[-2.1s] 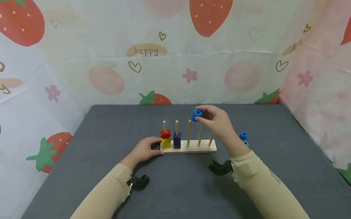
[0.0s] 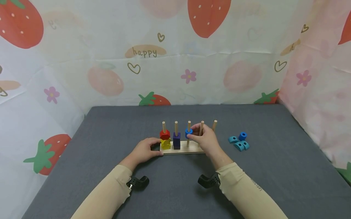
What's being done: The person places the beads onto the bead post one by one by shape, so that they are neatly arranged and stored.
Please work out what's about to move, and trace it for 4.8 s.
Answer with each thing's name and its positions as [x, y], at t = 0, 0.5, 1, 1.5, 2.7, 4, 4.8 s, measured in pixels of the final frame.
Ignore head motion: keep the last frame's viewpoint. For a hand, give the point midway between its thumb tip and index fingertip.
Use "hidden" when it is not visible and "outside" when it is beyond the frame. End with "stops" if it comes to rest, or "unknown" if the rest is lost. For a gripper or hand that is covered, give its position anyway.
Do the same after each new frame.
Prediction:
blue cylindrical bead: [189, 134] [188, 141] [188, 144] stops
blue cylindrical bead: [243, 136] [243, 136] [243, 136] [243, 136] [243, 136] [245, 131] [229, 114]
right hand: [186, 131] [186, 138] [187, 139] [192, 135] [237, 128] [237, 129] [222, 114]

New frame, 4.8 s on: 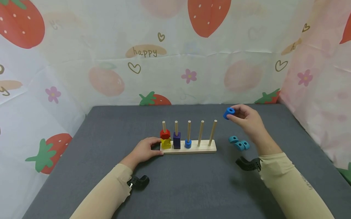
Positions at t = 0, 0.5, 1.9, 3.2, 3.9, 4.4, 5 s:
blue cylindrical bead: [229, 113] [209, 111] [189, 121] [189, 132] [188, 138] stops
right hand: [222, 113] [203, 111] [185, 121] [186, 130] [186, 136] [188, 137] [196, 135]

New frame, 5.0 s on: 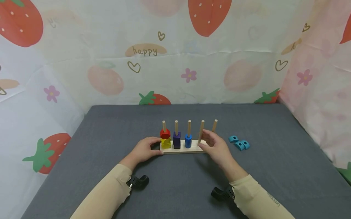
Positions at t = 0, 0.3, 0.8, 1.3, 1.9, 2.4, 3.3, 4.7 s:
teal half-round bead: [246, 144] [246, 144] [246, 144] [246, 144] [246, 143] [246, 140] [217, 115] [202, 124]
right hand: [196, 135] [203, 136] [233, 132] [241, 138] [238, 141] [241, 137] [214, 115] [199, 124]

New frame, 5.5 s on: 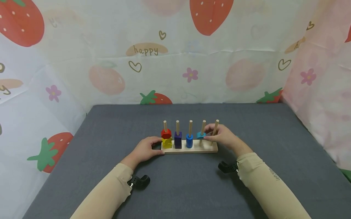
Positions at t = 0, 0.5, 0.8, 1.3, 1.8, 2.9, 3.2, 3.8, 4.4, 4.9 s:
teal half-round bead: [201, 136] [200, 143] stops
teal half-round bead: [241, 146] [241, 146] [241, 146] [241, 146] [241, 146] [240, 145] [239, 138] [227, 111] [206, 117] [204, 120]
right hand: [199, 134] [198, 140] [198, 141] [203, 138] [221, 133] [233, 144] [232, 136] [222, 113] [202, 118] [201, 121]

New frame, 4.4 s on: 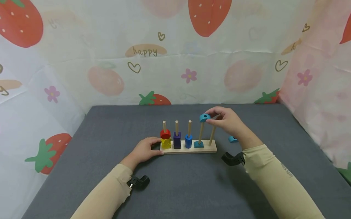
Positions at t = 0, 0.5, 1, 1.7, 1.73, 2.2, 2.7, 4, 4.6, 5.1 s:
teal half-round bead: [205, 117] [203, 121] [202, 126] [200, 135] [200, 136] [199, 142] stops
teal half-round bead: [233, 139] [233, 139] [233, 139] [233, 139] [233, 139] [233, 139] [233, 139] [234, 138] [228, 117] [212, 113]
right hand: [201, 118] [200, 121] [199, 126] [198, 135] [198, 136] [197, 141] [199, 139] [226, 136] [221, 117] [207, 113]

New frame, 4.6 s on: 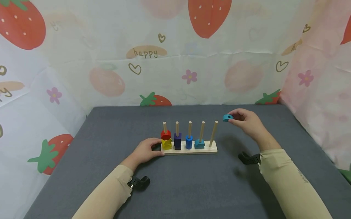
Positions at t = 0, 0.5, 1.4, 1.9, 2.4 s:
teal half-round bead: [228, 117] [211, 114] [203, 123] [202, 127] hidden
right hand: [222, 118] [208, 114] [199, 123] [200, 127] unknown

